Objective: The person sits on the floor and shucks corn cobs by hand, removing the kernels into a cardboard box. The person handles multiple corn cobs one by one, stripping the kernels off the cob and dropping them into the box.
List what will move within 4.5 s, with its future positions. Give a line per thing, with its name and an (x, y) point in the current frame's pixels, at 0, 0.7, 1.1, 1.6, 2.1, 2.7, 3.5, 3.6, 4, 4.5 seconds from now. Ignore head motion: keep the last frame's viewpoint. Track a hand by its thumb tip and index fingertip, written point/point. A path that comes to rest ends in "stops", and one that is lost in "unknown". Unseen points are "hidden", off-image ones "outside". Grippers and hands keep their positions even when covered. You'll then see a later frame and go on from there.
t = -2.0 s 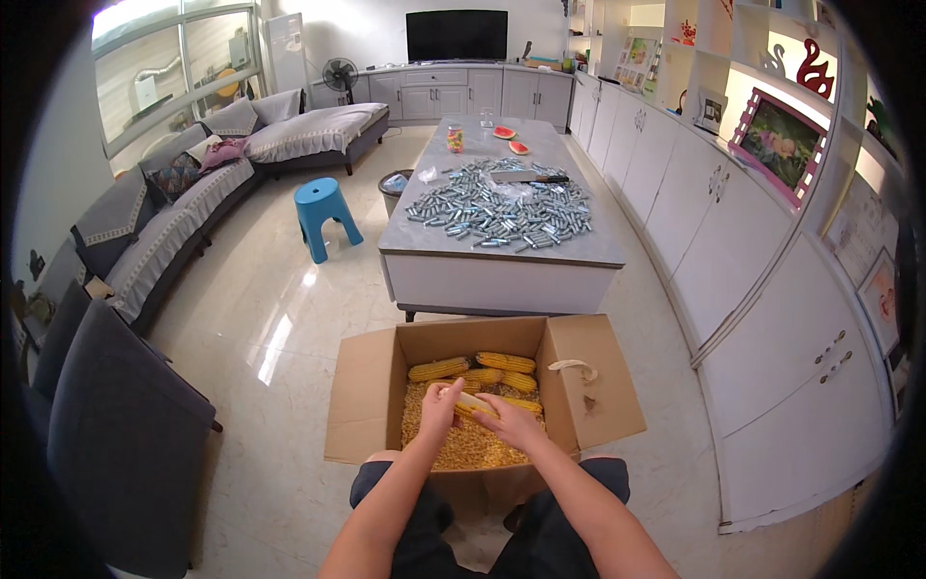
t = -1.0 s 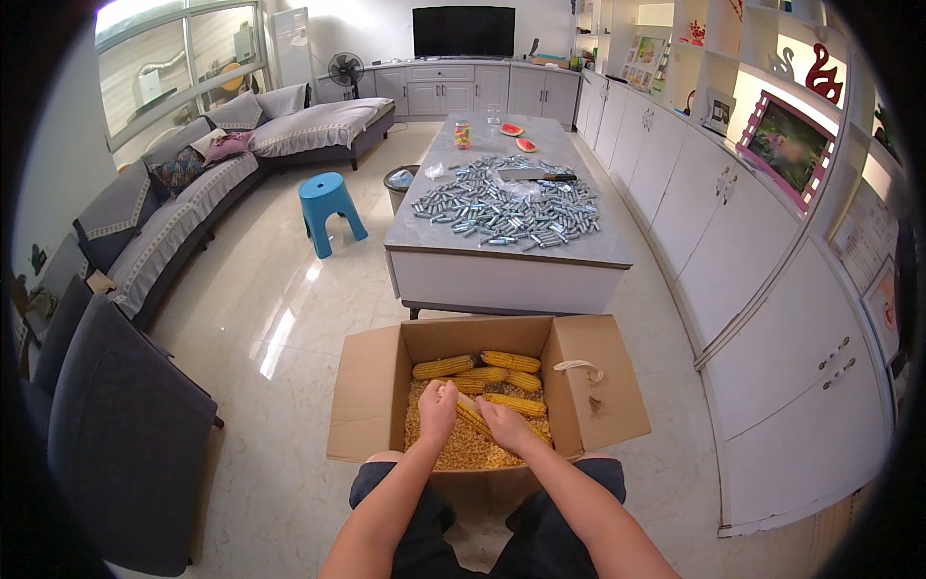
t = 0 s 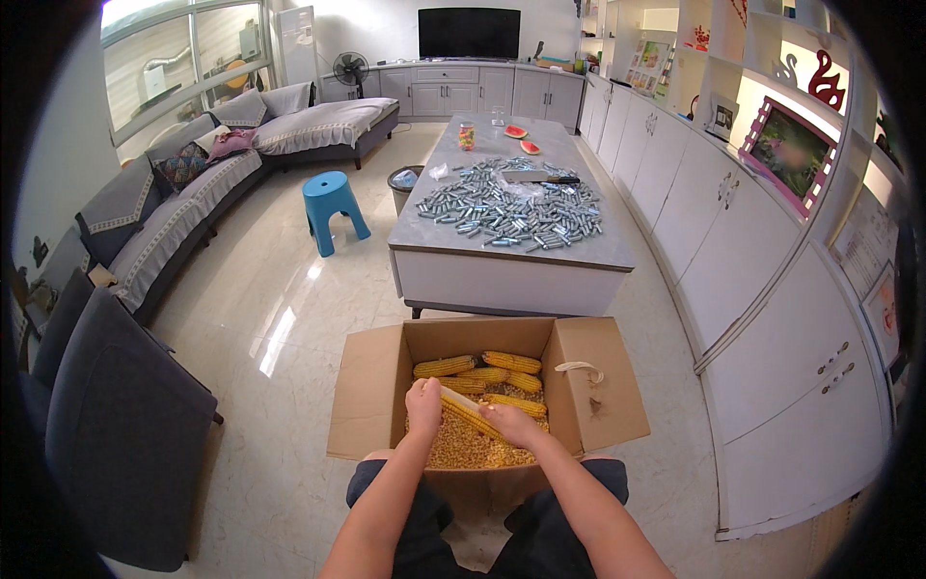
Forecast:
left hand: (434, 381)/(438, 391) (424, 380)/(431, 391) (426, 381)/(430, 395) (433, 381)/(435, 394) (416, 381)/(422, 394) (410, 381)/(418, 394) (407, 381)/(418, 391) (408, 380)/(419, 391) (432, 381)/(439, 391) (441, 379)/(449, 381)
right hand: (481, 406)/(485, 419) (487, 409)/(489, 419) (492, 409)/(496, 421) (491, 406)/(494, 422) (493, 414)/(493, 417) (496, 411)/(488, 412) (502, 407)/(489, 412) (504, 404)/(490, 413) (497, 407)/(509, 431) (497, 412)/(509, 431)

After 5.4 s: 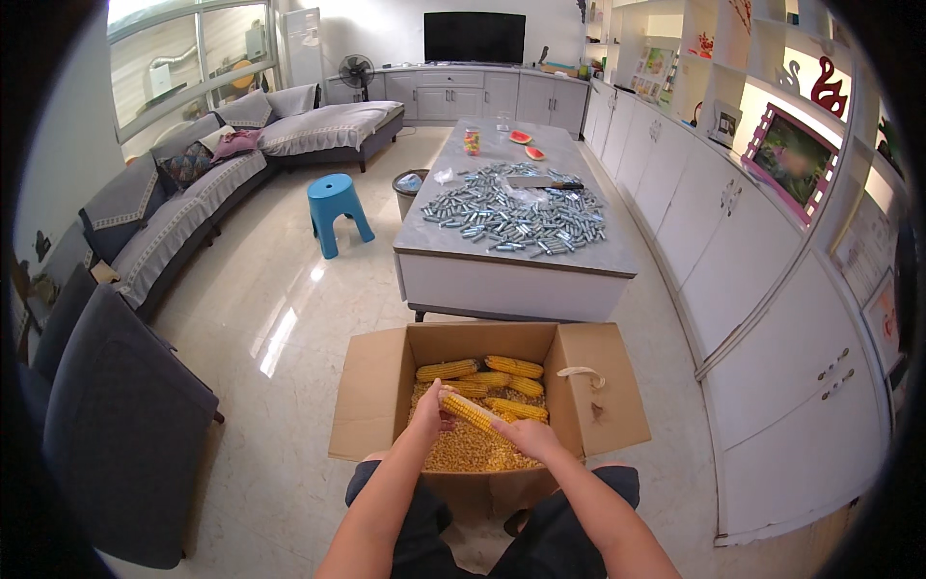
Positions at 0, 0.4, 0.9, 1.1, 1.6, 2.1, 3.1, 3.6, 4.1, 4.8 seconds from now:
left hand: (446, 381)/(455, 393) (453, 385)/(457, 386) (460, 384)/(453, 390) (457, 379)/(451, 388) (469, 383)/(467, 395) (476, 386)/(471, 398) (457, 381)/(460, 395) (462, 383)/(463, 394) (452, 381)/(453, 393) (445, 379)/(449, 392)
right hand: (495, 424)/(512, 442) (498, 418)/(514, 437) (495, 426)/(510, 437) (491, 425)/(507, 437) (481, 409)/(488, 414) (488, 396)/(486, 405) (479, 405)/(480, 409) (488, 398)/(485, 408) (486, 405)/(487, 416) (483, 404)/(482, 411)

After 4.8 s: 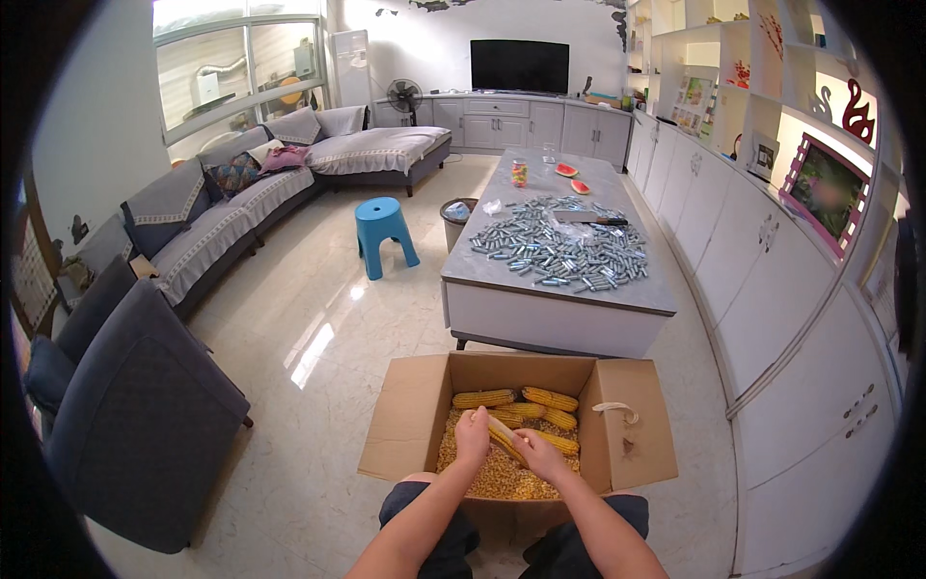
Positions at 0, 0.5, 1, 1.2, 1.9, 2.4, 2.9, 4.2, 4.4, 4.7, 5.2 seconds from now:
left hand: (484, 407)/(486, 420) (485, 408)/(487, 419) (481, 409)/(483, 421) (477, 408)/(481, 419) (467, 405)/(475, 418) (461, 404)/(470, 416) (458, 403)/(466, 416) (447, 403)/(458, 416) (451, 404)/(462, 416) (463, 404)/(472, 415) (494, 410)/(498, 415)
right hand: (519, 434)/(517, 440) (527, 433)/(520, 434) (527, 438)/(525, 445) (526, 440)/(523, 445) (529, 442)/(528, 445) (533, 440)/(531, 446) (536, 438)/(533, 441) (546, 436)/(535, 439) (552, 426)/(542, 432) (541, 434)/(540, 432) (523, 457)/(532, 444)

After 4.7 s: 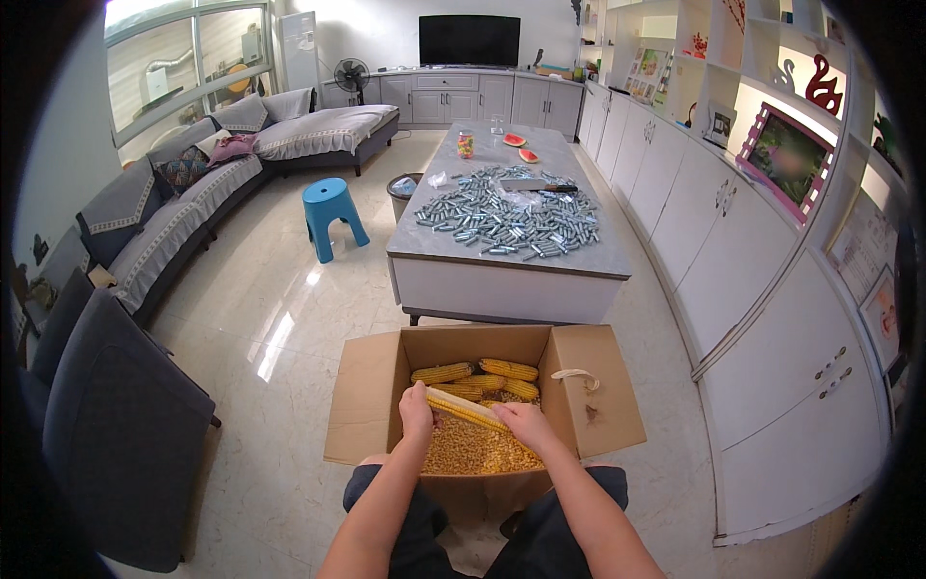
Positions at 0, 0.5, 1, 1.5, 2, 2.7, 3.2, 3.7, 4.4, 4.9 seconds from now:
left hand: (416, 381)/(427, 392) (447, 385)/(453, 390) (451, 386)/(449, 395) (463, 394)/(450, 395) (468, 399)/(451, 394) (469, 389)/(463, 399) (448, 384)/(447, 394) (444, 385)/(444, 396) (435, 382)/(437, 393) (431, 383)/(434, 393)
right hand: (498, 406)/(497, 404) (482, 432)/(491, 417) (474, 438)/(490, 427) (471, 438)/(491, 429) (469, 438)/(488, 429) (475, 411)/(475, 419) (471, 412)/(471, 418) (477, 410)/(473, 422) (480, 413)/(479, 422) (484, 413)/(485, 424)

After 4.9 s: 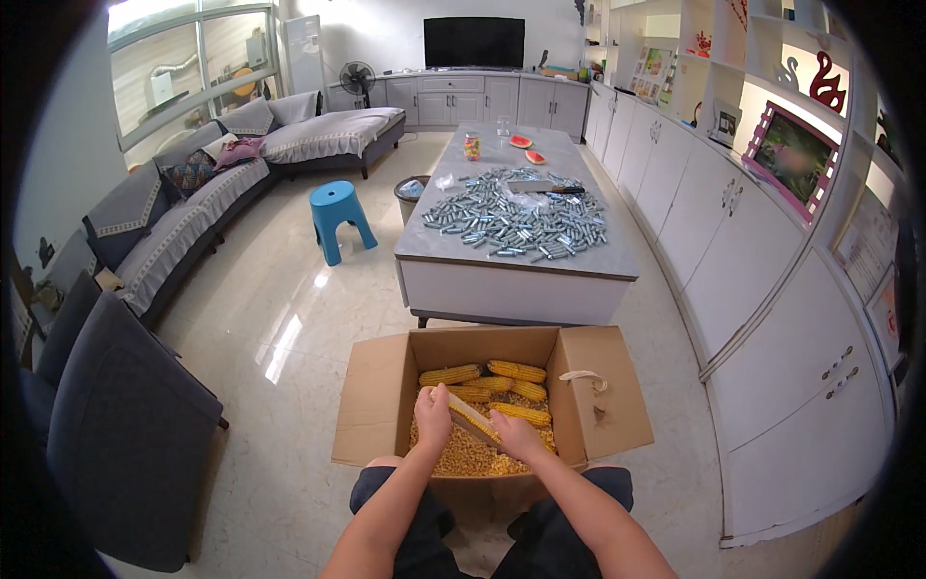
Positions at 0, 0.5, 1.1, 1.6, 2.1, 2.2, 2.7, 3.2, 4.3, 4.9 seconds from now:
left hand: (440, 384)/(443, 395) (435, 383)/(438, 392) (429, 383)/(435, 394) (421, 384)/(427, 395) (416, 384)/(424, 396) (418, 384)/(425, 397) (432, 383)/(435, 392) (451, 385)/(447, 393) (481, 395)/(475, 397) (457, 386)/(457, 392)
right hand: (493, 414)/(493, 425) (492, 419)/(496, 427) (499, 420)/(503, 429) (501, 419)/(495, 428) (506, 416)/(493, 426) (506, 416)/(493, 425) (506, 415)/(496, 408) (497, 440)/(498, 432) (492, 398)/(490, 415) (487, 409)/(489, 417)

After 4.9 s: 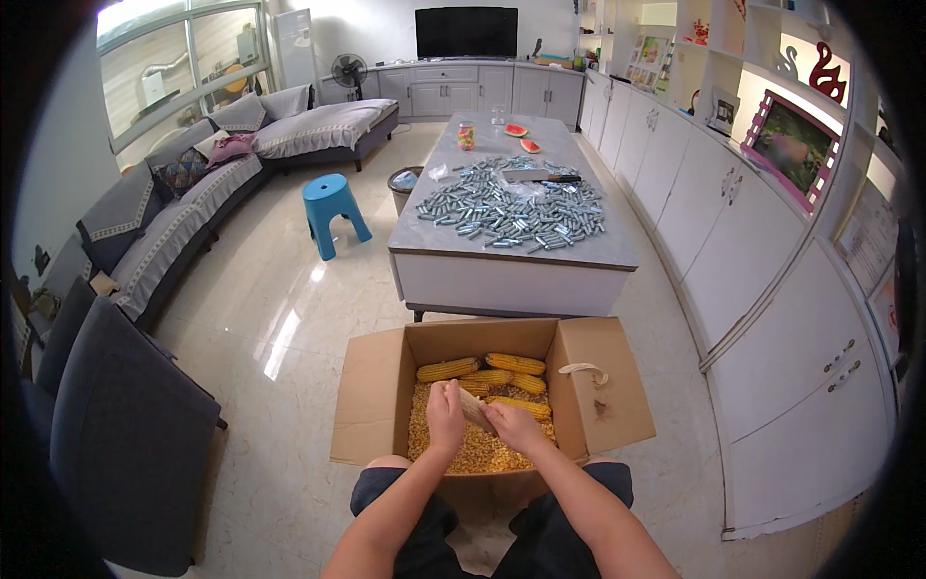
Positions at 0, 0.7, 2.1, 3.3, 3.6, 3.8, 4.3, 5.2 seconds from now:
partly shelled corn cob: (476, 411) (488, 420) (476, 413) (478, 408) (478, 406) (477, 406) (484, 381) (651, 481)
left hand: (454, 383)/(454, 389) (462, 390)/(462, 394) (432, 384)/(438, 389) (450, 385)/(456, 390) (449, 383)/(454, 388) (444, 381)/(449, 385) (416, 372)/(424, 373) (414, 399)/(406, 392)
right hand: (484, 406)/(487, 414) (499, 395)/(495, 411) (507, 404)/(508, 421) (491, 415)/(491, 402) (486, 420)/(484, 404) (484, 427)/(485, 399) (506, 407)/(514, 385) (648, 483)/(636, 487)

